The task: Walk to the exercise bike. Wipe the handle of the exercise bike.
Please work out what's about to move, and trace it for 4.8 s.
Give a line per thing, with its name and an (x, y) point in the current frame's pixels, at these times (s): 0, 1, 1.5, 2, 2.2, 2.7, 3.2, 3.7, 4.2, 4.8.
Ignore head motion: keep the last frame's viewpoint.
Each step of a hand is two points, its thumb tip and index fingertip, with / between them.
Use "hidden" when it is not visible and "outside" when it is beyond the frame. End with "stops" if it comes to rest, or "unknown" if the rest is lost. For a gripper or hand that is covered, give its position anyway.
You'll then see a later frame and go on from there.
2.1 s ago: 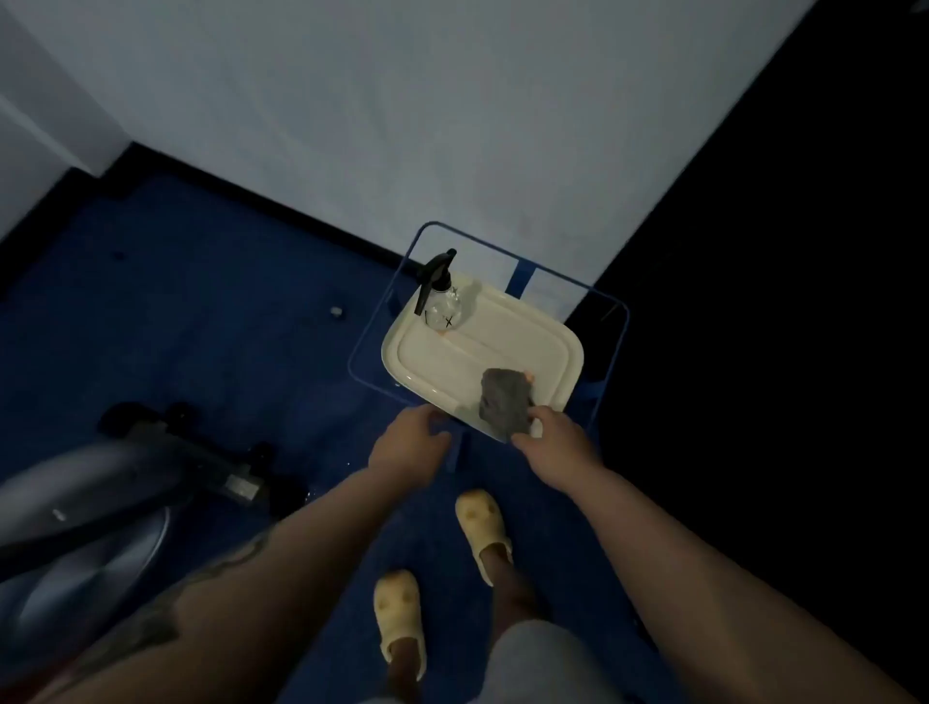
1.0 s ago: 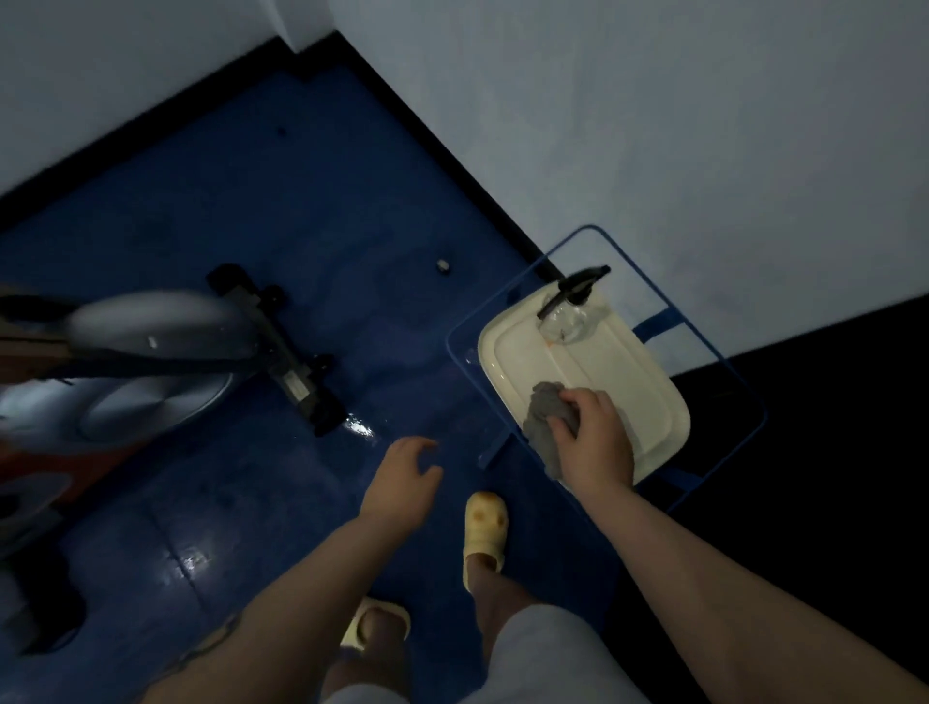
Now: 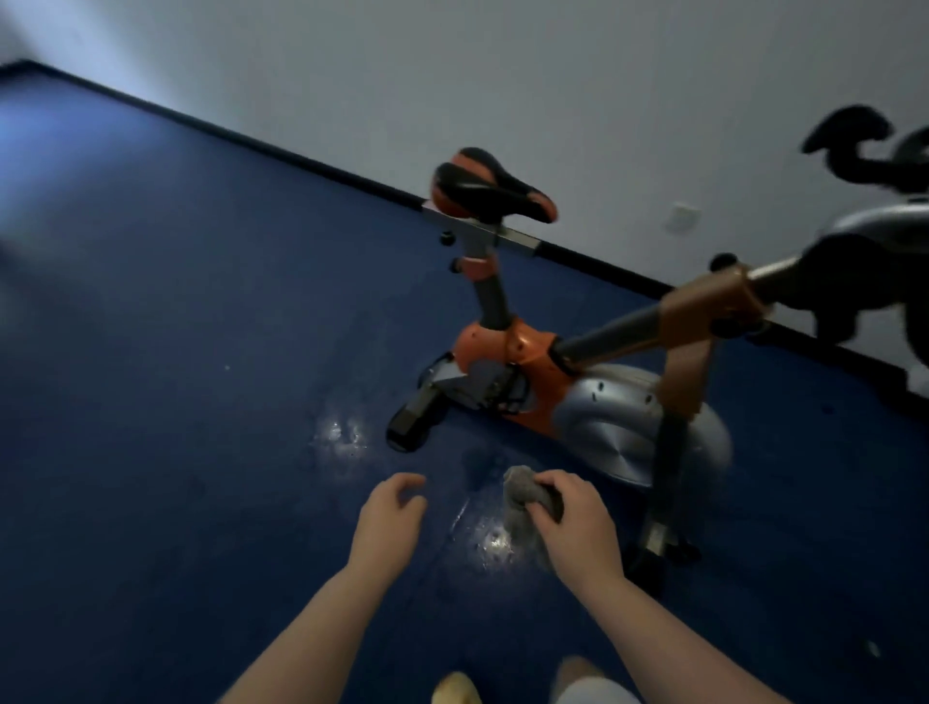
gray rag: (527, 501) (354, 260) (319, 212) (370, 164) (390, 140) (471, 111) (558, 101) (655, 91) (768, 72) (879, 100)
left hand: (415, 496)/(421, 474) (298, 277)/(304, 271) (281, 221)/(291, 216) (331, 157)/(342, 156) (355, 140)/(366, 139) (451, 107)/(462, 108) (545, 103)/(556, 99) (647, 113)/(659, 104) (762, 98)/(773, 91) (883, 111)/(885, 117)
right hand: (527, 505)/(526, 489) (357, 257)/(356, 251) (326, 208)/(328, 203) (376, 162)/(378, 157) (396, 139)/(399, 133) (479, 112)/(481, 107) (567, 101)/(571, 97) (664, 100)/(669, 88) (779, 77)/(792, 67) (877, 108)/(902, 104)

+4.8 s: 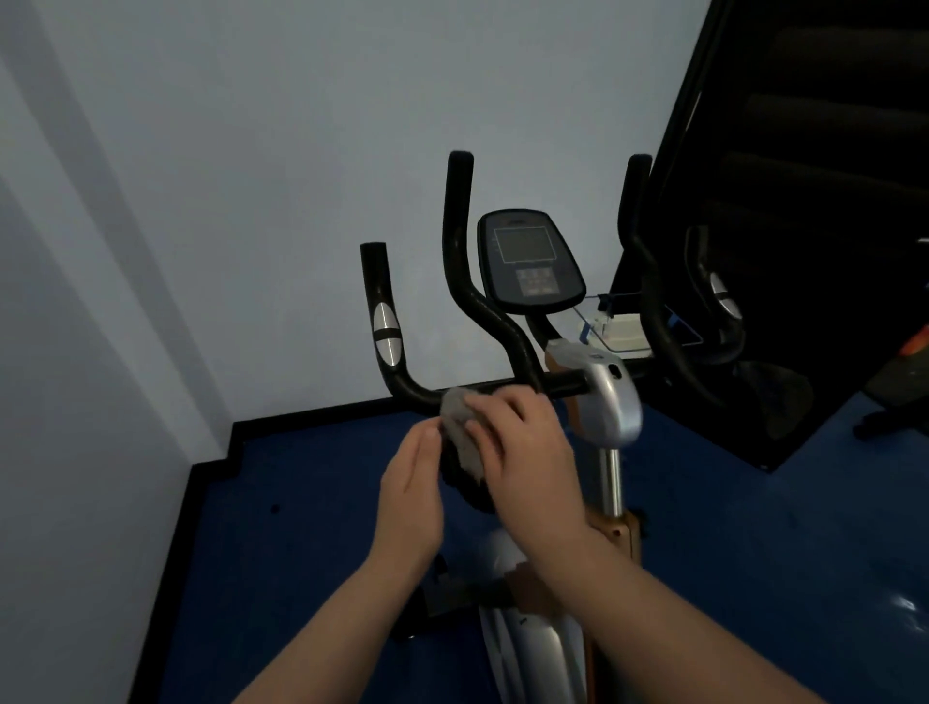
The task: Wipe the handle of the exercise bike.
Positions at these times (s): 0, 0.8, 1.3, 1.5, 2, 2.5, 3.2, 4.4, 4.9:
gray rag: (462, 428) (488, 440) (505, 443) (509, 460) (505, 430) (522, 410) (515, 343) (541, 383) (502, 307)
left hand: (432, 430)/(465, 422) (459, 418)/(484, 418) (457, 420)/(483, 419) (465, 418)/(489, 419) (482, 402)/(495, 397) (479, 382)/(489, 365) (476, 380)/(484, 360) (483, 384)/(495, 367) (409, 297)/(415, 275)
right hand: (472, 430)/(469, 403) (503, 417)/(498, 390) (526, 445)/(526, 419) (519, 458)/(515, 439) (524, 408)/(515, 381) (527, 406)/(521, 378) (525, 350)/(517, 342) (528, 398)/(534, 395) (489, 308)/(493, 307)

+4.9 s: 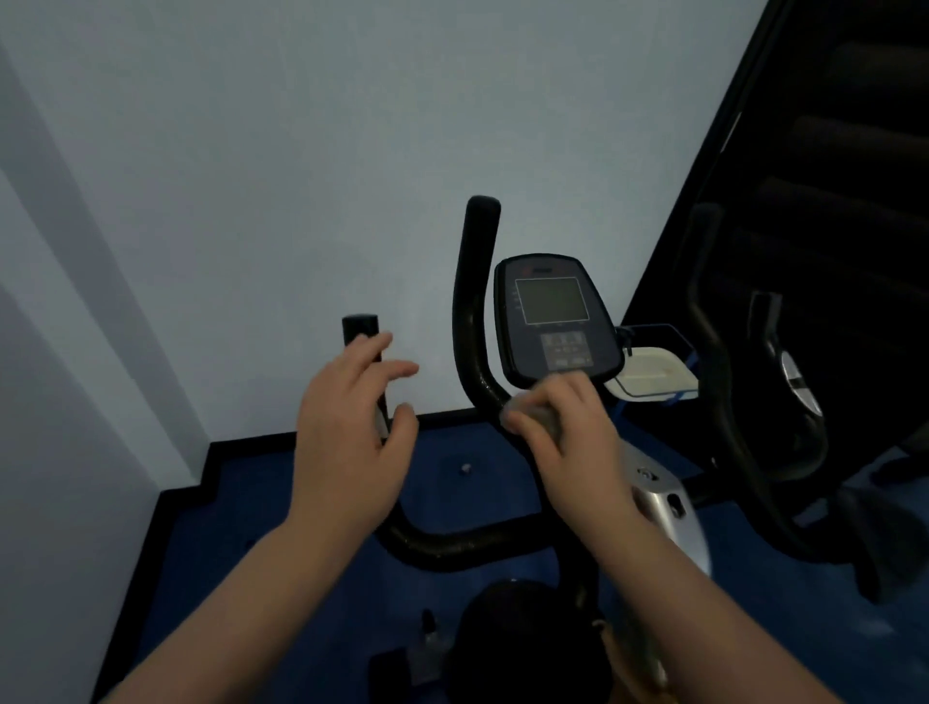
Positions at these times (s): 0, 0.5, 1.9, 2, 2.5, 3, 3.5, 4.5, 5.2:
gray rag: (530, 417) (474, 350) (485, 305) (501, 292) (488, 234) (464, 332) (482, 373) (525, 391) (595, 480)
left hand: (404, 406)/(414, 371) (405, 367)/(404, 337) (406, 375)/(411, 361) (406, 380)/(411, 362) (404, 381)/(408, 366) (405, 381)/(409, 369) (412, 382)/(418, 371) (496, 412)/(514, 390) (535, 477)/(538, 405)
right hand: (512, 415)/(519, 417) (451, 346)/(461, 348) (480, 293)/(493, 299) (496, 274)/(507, 276) (486, 206)/(498, 181) (460, 358)/(455, 345) (478, 394)/(478, 382) (518, 400)/(516, 386) (603, 472)/(599, 481)

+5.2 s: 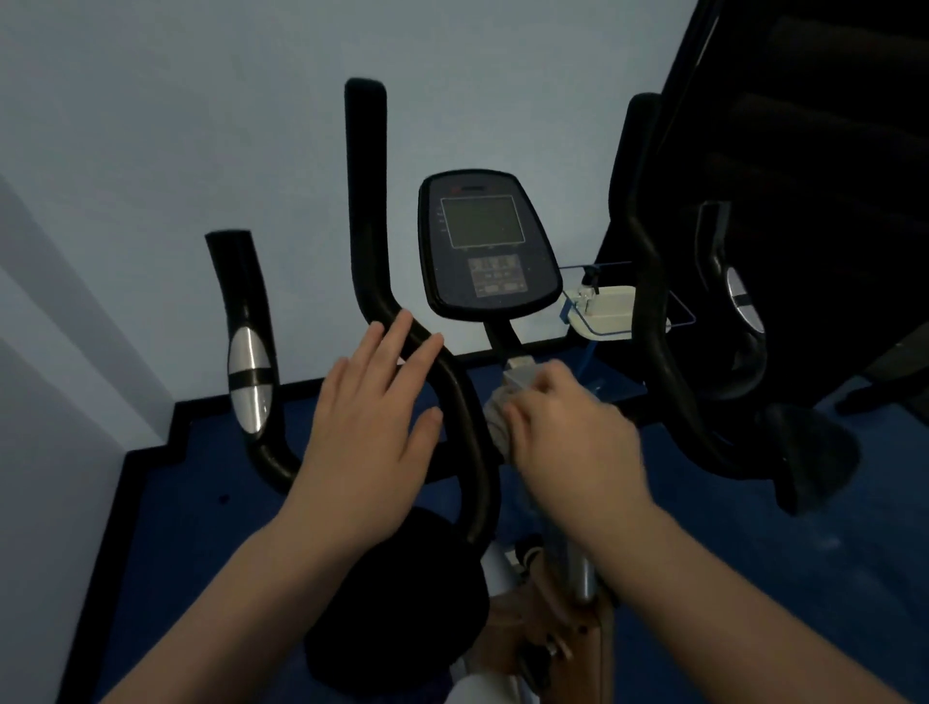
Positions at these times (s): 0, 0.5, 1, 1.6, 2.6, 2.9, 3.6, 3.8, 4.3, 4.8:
gray rag: (507, 405) (496, 424) (538, 431) hidden (354, 433) (290, 426) (356, 493) (335, 496) (315, 511) (244, 442)
left hand: (434, 403)/(436, 324) (432, 405)/(436, 323) (408, 394)/(419, 322) (276, 434)/(296, 384) (310, 401)/(316, 413) (220, 381)/(252, 380) (293, 401)/(326, 401) (288, 396)/(324, 395) (265, 382)/(307, 379) (231, 363)/(275, 379)
right hand: (512, 396)/(513, 407) (496, 415)/(488, 417) (529, 375)/(513, 378) (334, 443)/(328, 434) (360, 461)/(395, 408) (339, 399)/(359, 386) (371, 471)/(337, 442) (334, 485)/(303, 455) (305, 496)/(328, 477) (220, 452)/(297, 407)

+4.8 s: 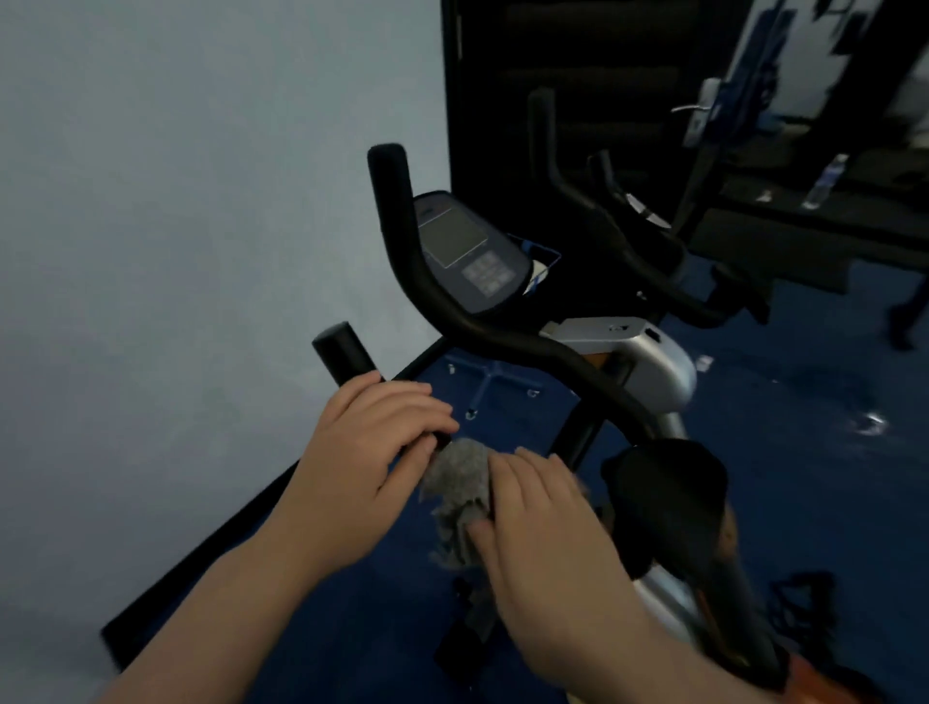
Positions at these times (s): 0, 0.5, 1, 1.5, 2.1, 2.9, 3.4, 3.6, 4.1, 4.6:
gray rag: (463, 498) (435, 480) (369, 412) (331, 322) (444, 482) (546, 428) (523, 478) (565, 425) (498, 476) (473, 476)
left hand: (427, 435)/(454, 430) (339, 373)/(362, 330) (343, 370)/(341, 307) (274, 344)/(309, 300) (418, 369)/(403, 380) (426, 363)/(392, 386) (426, 369)/(392, 391) (427, 365)/(390, 389) stops
right hand: (461, 514)/(473, 446) (449, 460)/(456, 458) (373, 343)/(364, 388) (311, 340)/(321, 344) (443, 411)/(456, 445) (566, 415)/(604, 432) (535, 461)/(554, 473) (559, 418)/(587, 435) (506, 447)/(552, 425) (489, 463)/(489, 448)

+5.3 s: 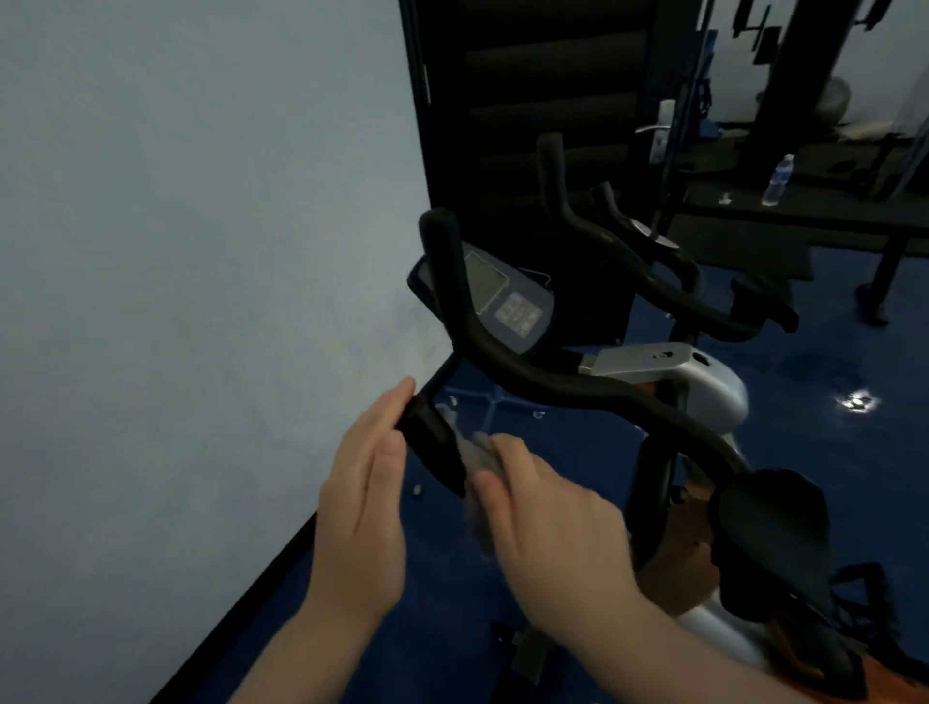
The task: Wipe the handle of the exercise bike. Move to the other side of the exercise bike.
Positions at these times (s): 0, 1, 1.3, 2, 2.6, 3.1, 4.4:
gray rag: (478, 472) (539, 512) (567, 532) (635, 482) outside outside outside
left hand: (392, 434)/(414, 382) (465, 466)/(479, 401) (541, 461)/(529, 443) (538, 475)/(537, 488) outside outside outside
right hand: (477, 471)/(479, 452) (557, 489)/(575, 517) (573, 533)/(569, 508) (632, 477)/(651, 481) outside unknown

